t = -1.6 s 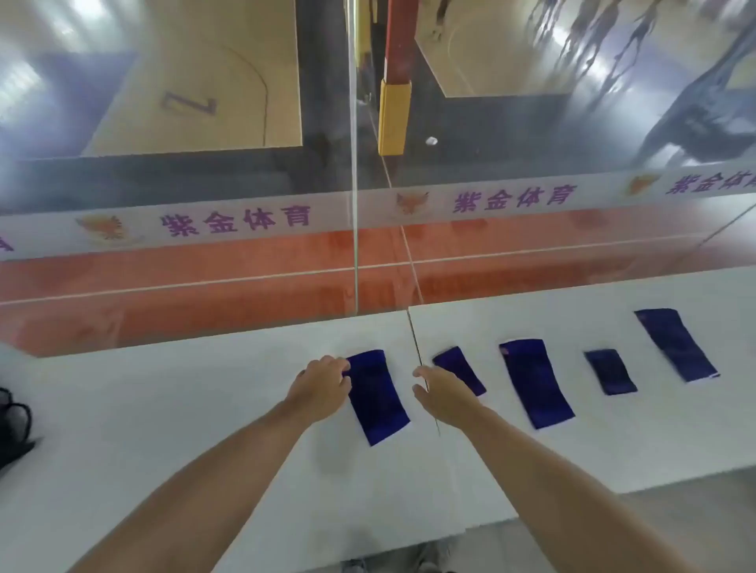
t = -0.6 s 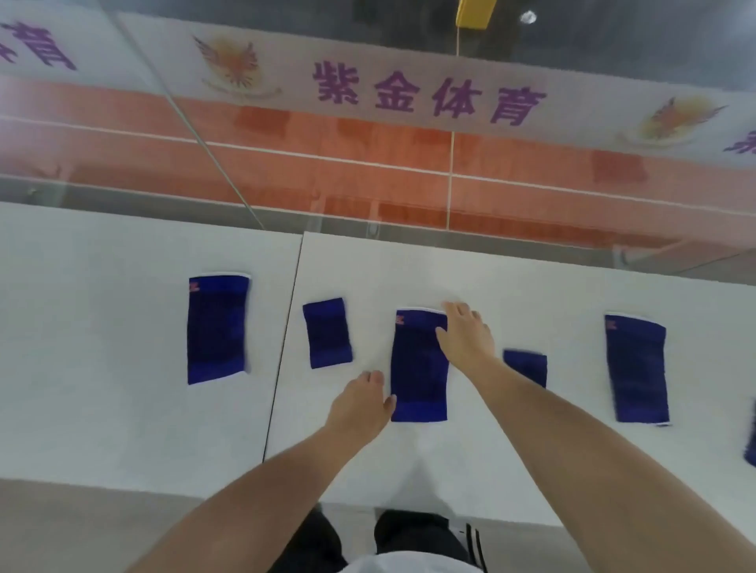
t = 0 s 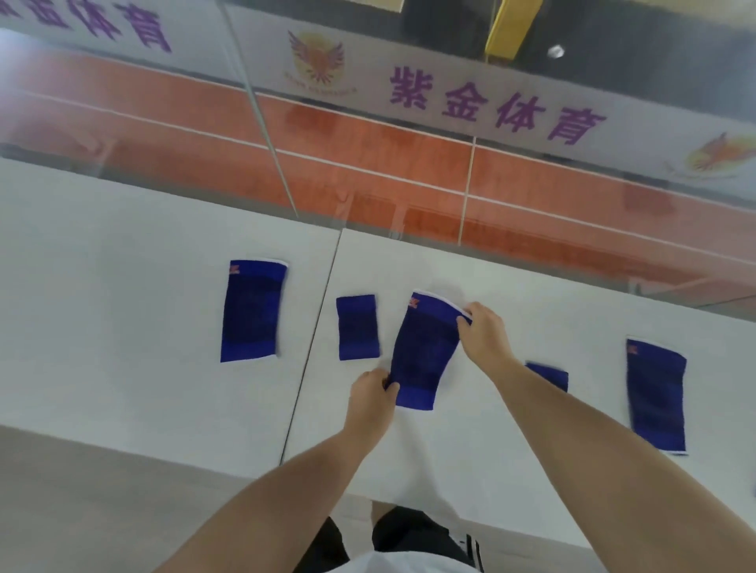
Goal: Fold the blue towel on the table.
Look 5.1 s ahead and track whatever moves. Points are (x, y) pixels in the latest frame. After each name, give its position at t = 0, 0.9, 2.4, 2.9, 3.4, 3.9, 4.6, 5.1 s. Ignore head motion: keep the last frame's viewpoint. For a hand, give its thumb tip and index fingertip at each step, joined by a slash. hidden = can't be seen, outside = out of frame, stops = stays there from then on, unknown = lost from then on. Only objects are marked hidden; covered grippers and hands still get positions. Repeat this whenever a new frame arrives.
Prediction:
large blue cloth with white trim: (423, 351) (251, 310) stops
small blue cloth: outside outside outside outside outside outside (672, 395) (436, 367)
left hand: (391, 385)/(392, 391) (211, 347)/(216, 350) (429, 391)/(428, 369) (577, 415)/(568, 413) outside outside (667, 417)/(654, 421) (417, 391)/(418, 385)
right hand: (465, 319)/(464, 322) (290, 258)/(287, 261) (564, 406)/(557, 416) (693, 474)/(695, 489) outside outside (715, 395)/(726, 411) (469, 345)/(474, 355)

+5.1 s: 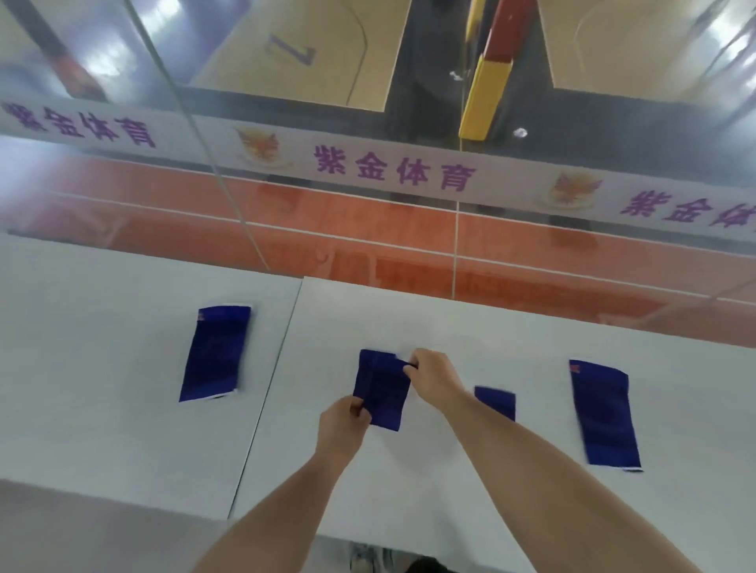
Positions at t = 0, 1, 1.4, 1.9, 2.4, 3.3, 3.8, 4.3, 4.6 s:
small blue cloth: (385, 393) (373, 392) (288, 354) (123, 354) (106, 346) stops
small blue cloth: (496, 404) (496, 404) (496, 404) (496, 404) (496, 404) (496, 404) (493, 417) (509, 426) (615, 445)
left hand: (361, 413)/(364, 408) (358, 410)/(350, 405) (261, 373)/(258, 377) (73, 373)/(77, 372) (130, 344)/(138, 334) (475, 429)/(469, 434) (474, 397)/(477, 394) (500, 404)/(496, 395) (606, 419)/(600, 428)
right hand: (408, 367)/(413, 375) (388, 366)/(390, 367) (303, 329)/(303, 330) (136, 329)/(134, 330) (185, 336)/(187, 339) (542, 460)/(538, 469) (519, 435)/(525, 444) (535, 438)/(535, 444) (655, 470)/(665, 488)

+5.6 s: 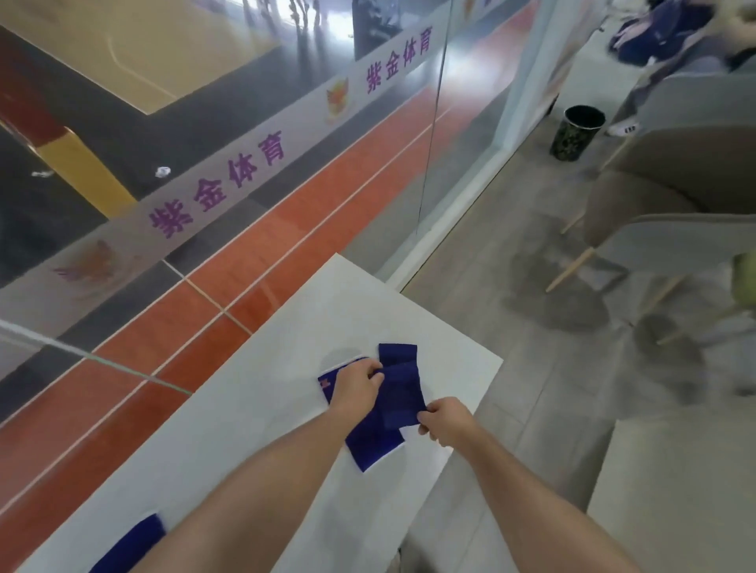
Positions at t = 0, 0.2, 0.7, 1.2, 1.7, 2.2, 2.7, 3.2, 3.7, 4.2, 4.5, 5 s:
small blue cloth: (402, 395) (399, 370) (400, 369) (412, 366) (307, 564) outside hidden hidden hidden hidden hidden hidden
left hand: (377, 373)/(380, 369) (381, 349)/(385, 345) (388, 357)/(389, 341) (390, 366)/(392, 371) (273, 563)/(286, 563) outside unknown
right hand: (428, 421)/(423, 431) (419, 394)/(418, 407) (405, 387)/(415, 402) (431, 375)/(440, 364) (332, 519)/(343, 529) outside unknown

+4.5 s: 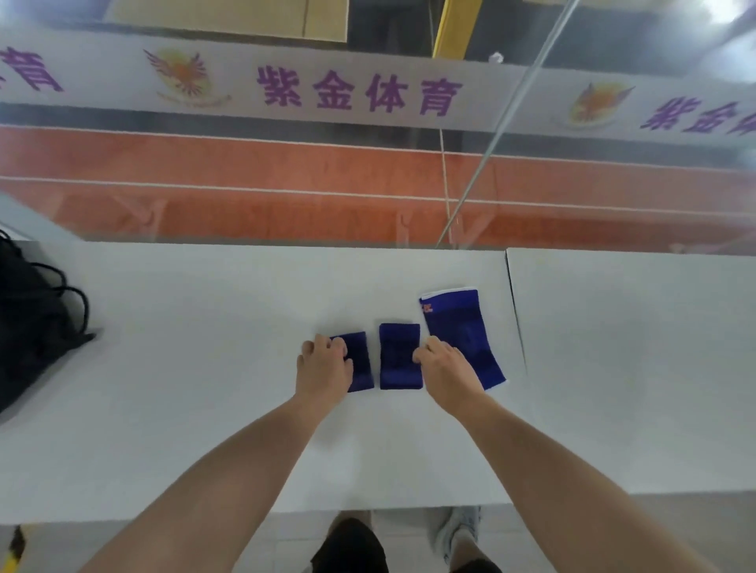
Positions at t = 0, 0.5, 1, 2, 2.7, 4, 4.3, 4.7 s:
left hand: (346, 360)/(341, 355) (595, 394)/(571, 407) outside outside outside outside outside outside
right hand: (427, 369)/(416, 358) (657, 417)/(657, 426) outside outside outside outside outside outside

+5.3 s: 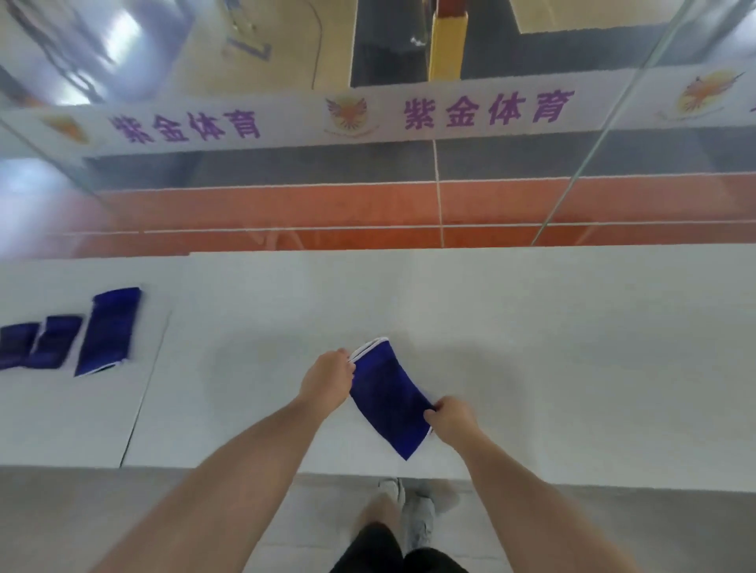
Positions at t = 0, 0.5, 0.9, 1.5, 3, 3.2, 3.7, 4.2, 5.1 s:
large blue cloth with white trim: (391, 398) (197, 442) (82, 463) (112, 344) (173, 319) (176, 318) (182, 320) (174, 318) (180, 318)
left hand: (343, 367)/(343, 375) (117, 447)/(128, 456) (11, 478)/(6, 485) (55, 330)/(58, 338) (151, 313)/(156, 304) (155, 312)/(151, 290) (166, 326)/(175, 301) (150, 328)/(158, 300) (93, 368)/(103, 356)
right hand: (431, 416)/(431, 423) (256, 421)/(264, 429) (138, 439)/(150, 443) (165, 343)/(162, 349) (189, 324)/(188, 333) (194, 319)/(191, 329) (180, 325)/(195, 305) (165, 323)/(183, 307) (113, 353)/(115, 362)

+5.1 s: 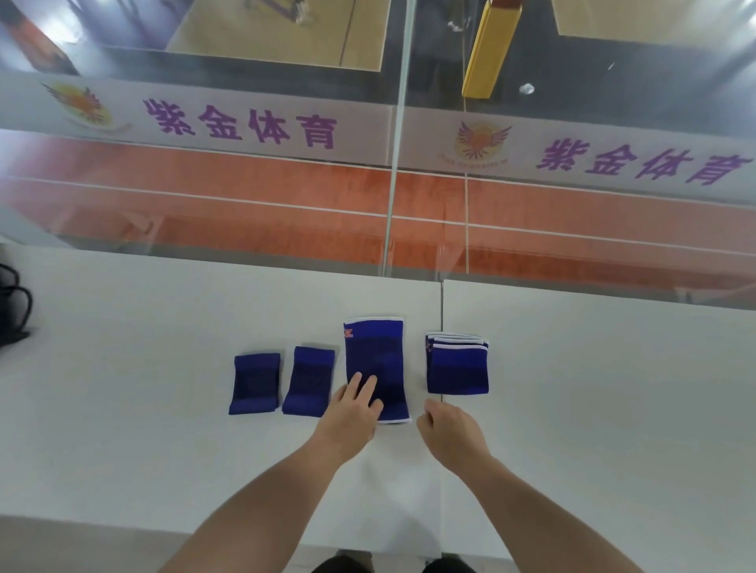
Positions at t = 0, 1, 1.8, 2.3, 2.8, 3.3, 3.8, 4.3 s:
large blue cloth with white trim: (377, 369) (395, 409) (391, 397) stops
left hand: (371, 420)/(372, 404) (374, 416)/(372, 413) (385, 419)/(386, 384) (320, 440)/(328, 414) (297, 429)/(304, 401) (301, 401)/(301, 400) (308, 388)/(307, 363) (265, 396)/(275, 388)
right hand: (425, 413)/(429, 426) (423, 402)/(424, 409) (415, 413)/(407, 382) (399, 399)/(400, 400) (366, 418)/(371, 426) (309, 407)/(318, 399) (322, 388)/(341, 383) (316, 361)/(321, 365)

